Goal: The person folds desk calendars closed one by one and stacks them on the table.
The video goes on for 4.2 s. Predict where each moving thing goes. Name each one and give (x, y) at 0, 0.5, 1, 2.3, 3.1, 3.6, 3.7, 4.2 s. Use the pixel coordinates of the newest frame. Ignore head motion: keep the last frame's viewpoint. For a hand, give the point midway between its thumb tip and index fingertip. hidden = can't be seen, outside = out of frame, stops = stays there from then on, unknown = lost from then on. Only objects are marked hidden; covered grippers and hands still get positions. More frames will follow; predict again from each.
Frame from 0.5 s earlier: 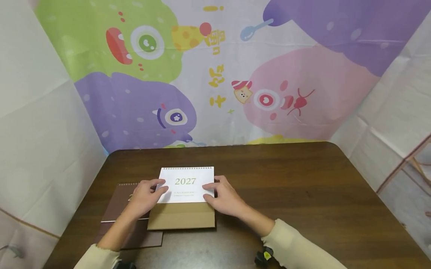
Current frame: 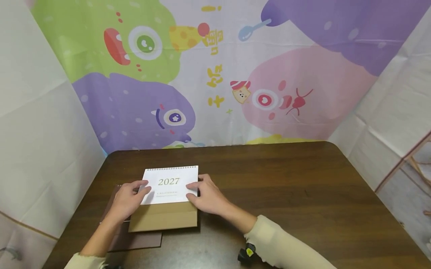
white 2027 desk calendar with tan base: (167, 198) (155, 201) (143, 204) (132, 212) (133, 213) (133, 213) (134, 214) hidden
left hand: (151, 181) (139, 183) (127, 187) (114, 192) (115, 193) stops
right hand: (186, 188) (174, 190) (162, 194) (152, 201) (154, 203) stops

